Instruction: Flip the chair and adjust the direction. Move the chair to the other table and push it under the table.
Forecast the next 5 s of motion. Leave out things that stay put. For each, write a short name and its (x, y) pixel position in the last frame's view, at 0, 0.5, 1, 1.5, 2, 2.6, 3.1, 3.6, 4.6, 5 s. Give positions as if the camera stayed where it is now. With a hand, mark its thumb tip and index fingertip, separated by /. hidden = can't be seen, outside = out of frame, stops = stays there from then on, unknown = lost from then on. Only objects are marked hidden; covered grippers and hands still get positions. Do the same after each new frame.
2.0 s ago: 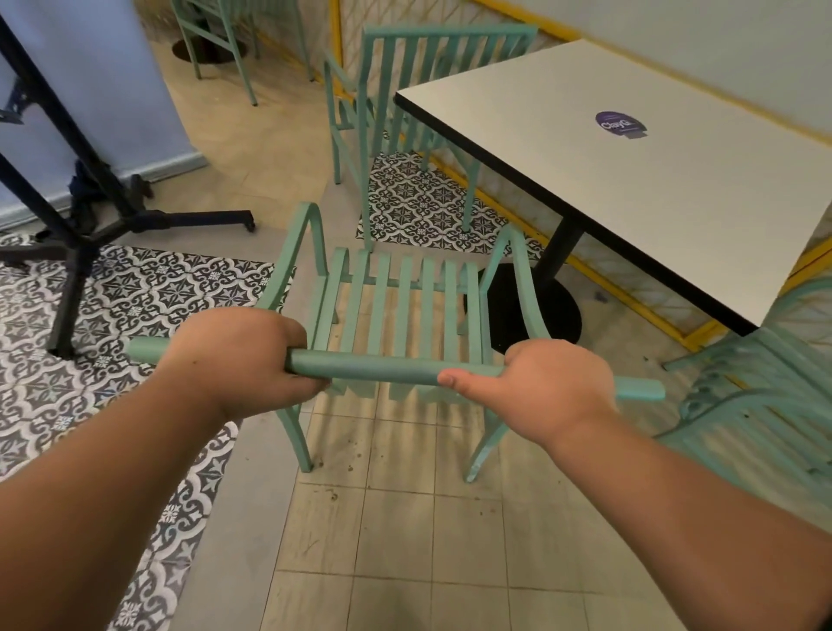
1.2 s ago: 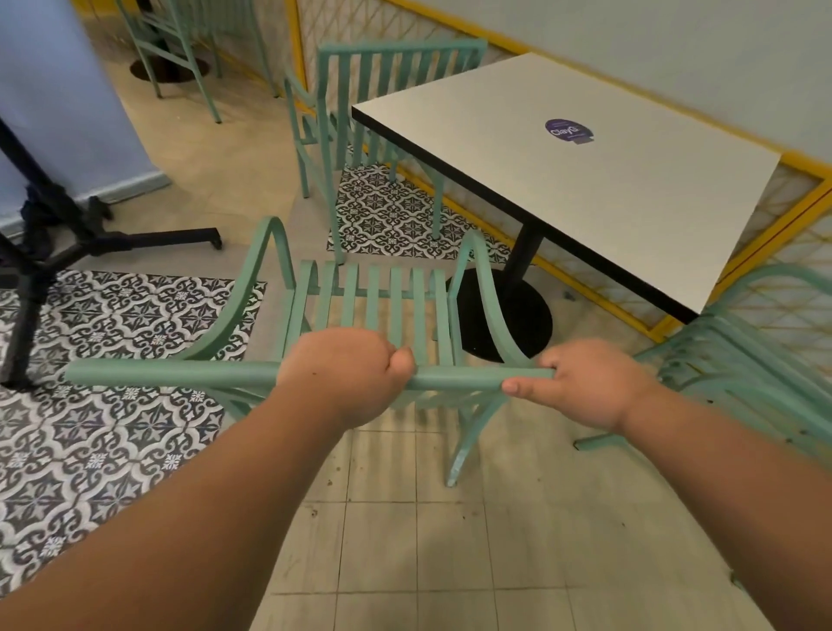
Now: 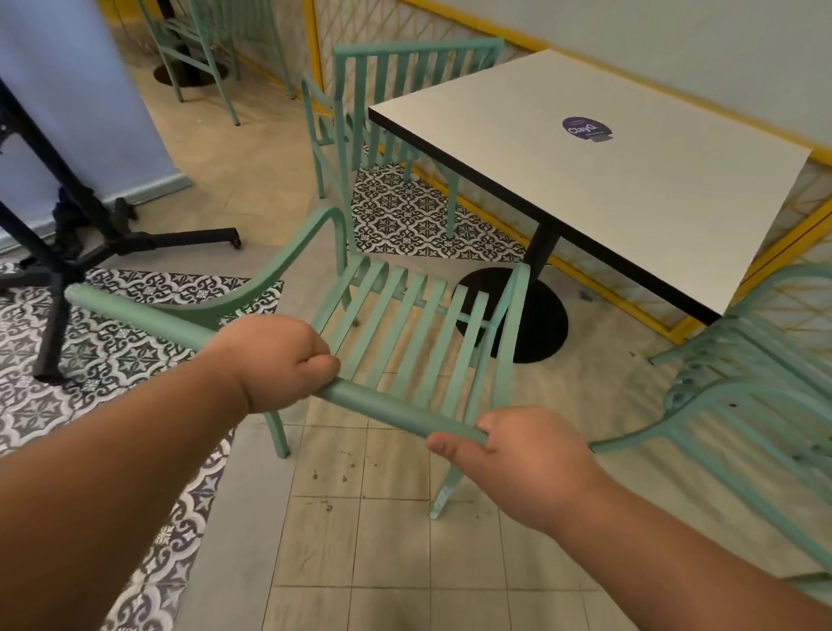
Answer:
mint green slatted armchair: (387, 349) (370, 348) (371, 353) (364, 363) (357, 362) (362, 355) (364, 352) (356, 357) stops
left hand: (341, 355)/(305, 380) (267, 350)/(239, 365) (270, 341)/(173, 322) (233, 350)/(198, 320) (194, 326)/(182, 313) (201, 306)/(193, 294) (224, 314)/(173, 268) outside outside outside
right hand: (428, 434)/(489, 467) (350, 443)/(406, 478) (406, 434)/(385, 438) (361, 448)/(342, 449) (286, 453)/(278, 437) (399, 425)/(396, 426) (359, 413)/(376, 398) (262, 353)/(314, 301) (143, 59)/(195, 77) (122, 1)/(177, 24)

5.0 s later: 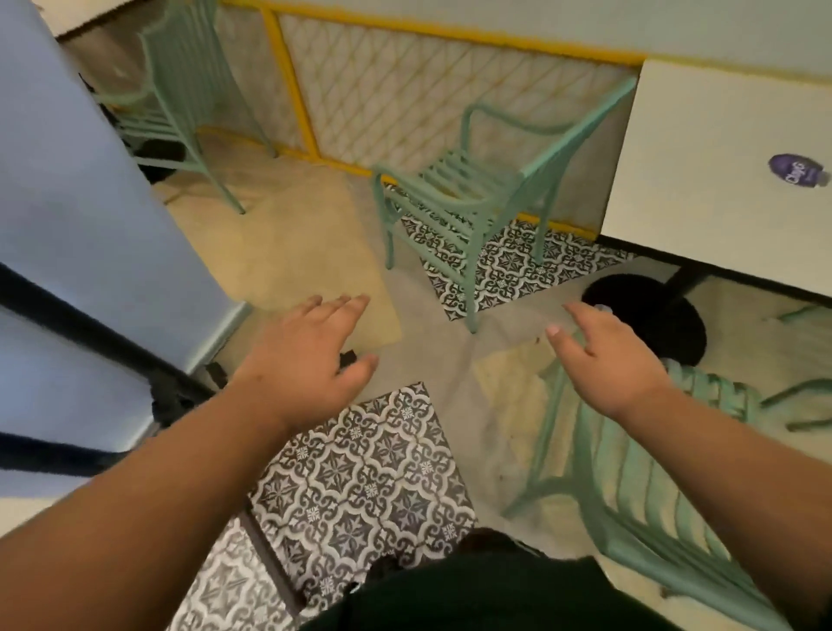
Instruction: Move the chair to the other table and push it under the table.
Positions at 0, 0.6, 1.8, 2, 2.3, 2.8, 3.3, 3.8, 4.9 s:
mint green slatted armchair: (487, 202) (487, 202) (500, 195) (498, 193) (498, 195) (493, 199) (483, 196) (487, 193) (486, 183)
left hand: (377, 351)/(365, 289) (414, 186)/(413, 163) (471, 189)/(462, 210) (467, 187)/(455, 208) (466, 191)/(455, 211) (448, 190)/(439, 205) (432, 181)/(425, 193) (435, 176)/(432, 187) (498, 151)/(483, 155)
right hand: (550, 325)/(565, 304) (507, 202)/(526, 197) (510, 163)/(522, 171) (512, 162)/(522, 169) (508, 162)/(517, 172) (478, 163)/(488, 173) (447, 152)/(456, 163) (446, 152)/(454, 164) (519, 125)/(523, 140)

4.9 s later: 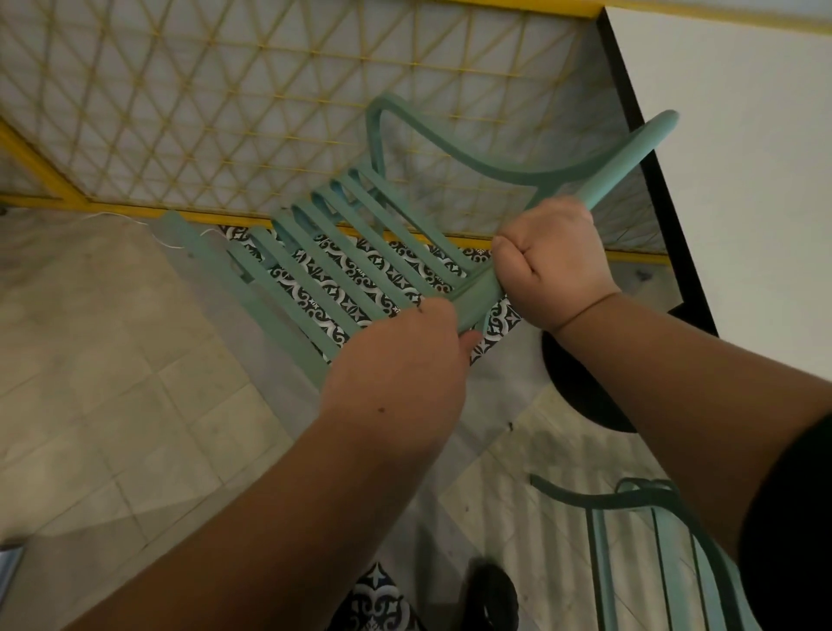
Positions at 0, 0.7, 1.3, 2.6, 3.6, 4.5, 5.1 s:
mint green slatted armchair: (410, 280) (381, 282) (373, 275) (384, 293) (395, 282) (378, 271) (383, 271)
left hand: (475, 323)/(437, 337) (409, 362)/(373, 363) (320, 371)/(290, 368) (308, 297)/(262, 330) (376, 268)/(334, 314) (287, 248)/(252, 274) (252, 239)/(229, 263)
right hand: (501, 228)/(519, 264) (469, 274)/(487, 322) (403, 297)/(431, 352) (549, 273)/(571, 315) (533, 281)/(567, 341) (413, 308)/(475, 376) (360, 317)/(418, 373)

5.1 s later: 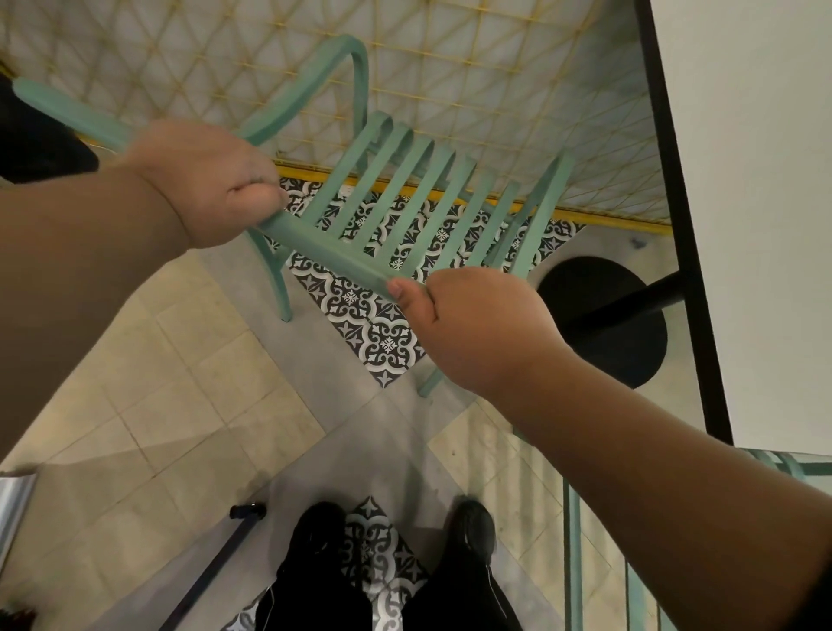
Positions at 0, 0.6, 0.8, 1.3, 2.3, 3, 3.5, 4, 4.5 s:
mint green slatted armchair: (410, 228) (419, 221) (415, 226) (416, 224) (386, 232) stops
left hand: (281, 189)/(254, 211) (392, 232)/(349, 164) (335, 217)/(217, 196) (314, 216)/(201, 177) (276, 158)/(194, 86) (243, 114)/(210, 33) (302, 211)/(215, 125) (292, 235)/(213, 153) (285, 229)/(212, 142)
right hand: (390, 271)/(438, 326) (439, 292)/(415, 262) (437, 311)/(412, 278) (420, 316)/(392, 268) (302, 268)/(312, 220) (247, 219)/(259, 196) (361, 279)/(356, 289) (394, 315)/(418, 327) (384, 313)/(415, 328)

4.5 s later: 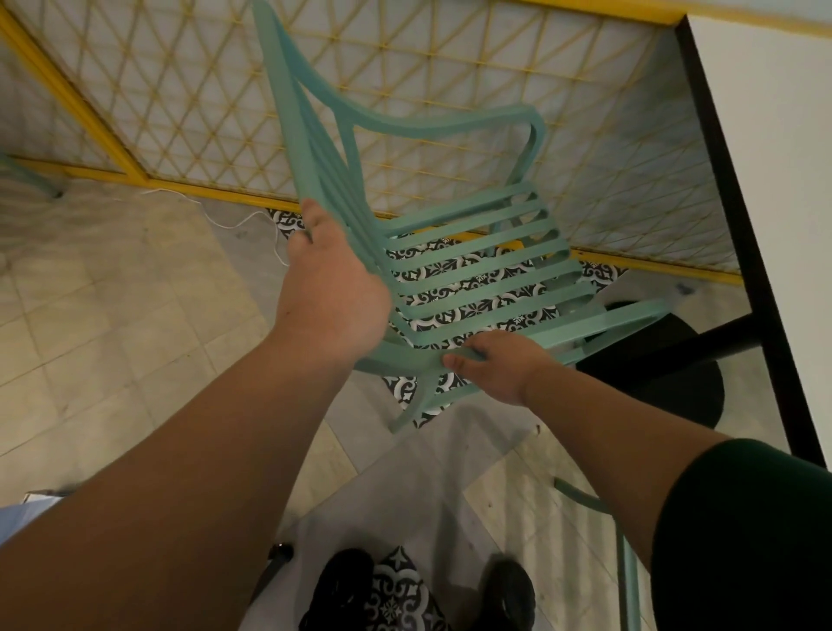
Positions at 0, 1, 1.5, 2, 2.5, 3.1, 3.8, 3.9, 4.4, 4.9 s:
mint green slatted armchair: (429, 273) (431, 279) (432, 275) (424, 269) (424, 269) (424, 269) (424, 269) (424, 269) (432, 256) (454, 247)
left hand: (357, 269)/(298, 190) (289, 213)/(274, 130) (293, 198)/(274, 122) (289, 141)/(312, 75) outside outside outside/(385, 16) (334, 8)/(379, 34) (350, 26)/(320, 19) (390, 21)/(363, 24)
right hand: (440, 353)/(468, 370) (377, 339)/(411, 360) (381, 335)/(402, 344) (599, 194)/(599, 190) (493, 12)/(527, 83) (391, 51)/(453, 109) (294, 70)/(333, 126) (297, 84)/(327, 140) (316, 114)/(271, 155) (363, 112)/(320, 143)

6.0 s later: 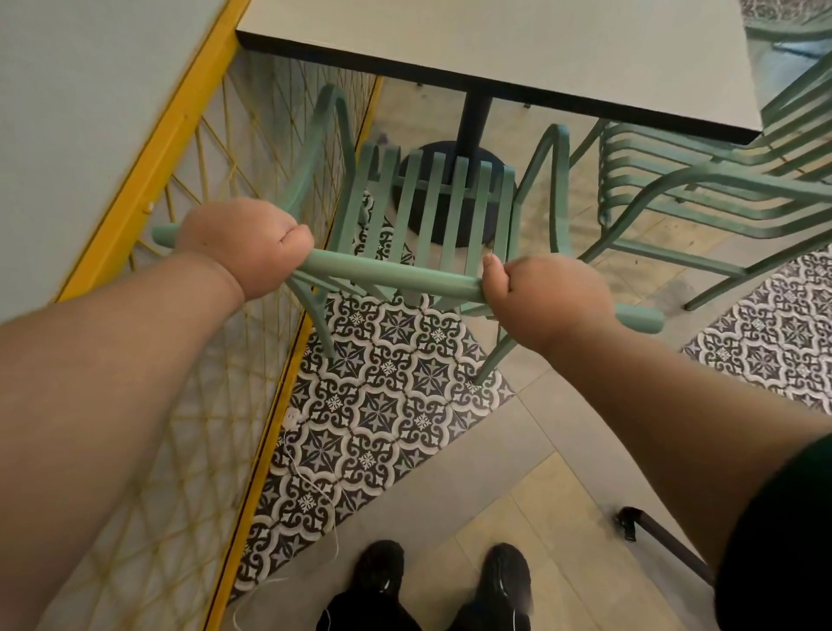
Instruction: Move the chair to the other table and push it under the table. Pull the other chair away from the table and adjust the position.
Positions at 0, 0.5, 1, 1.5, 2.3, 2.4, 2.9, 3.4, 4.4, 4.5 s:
mint green slatted armchair: (416, 247) (416, 246) (435, 244) (492, 239) stops
left hand: (300, 218)/(274, 256) (290, 219)/(276, 253) (418, 278)/(420, 239) outside outside outside outside outside outside outside
right hand: (488, 251)/(511, 305) (487, 251)/(509, 305) (645, 336)/(630, 312) outside outside outside outside outside outside outside

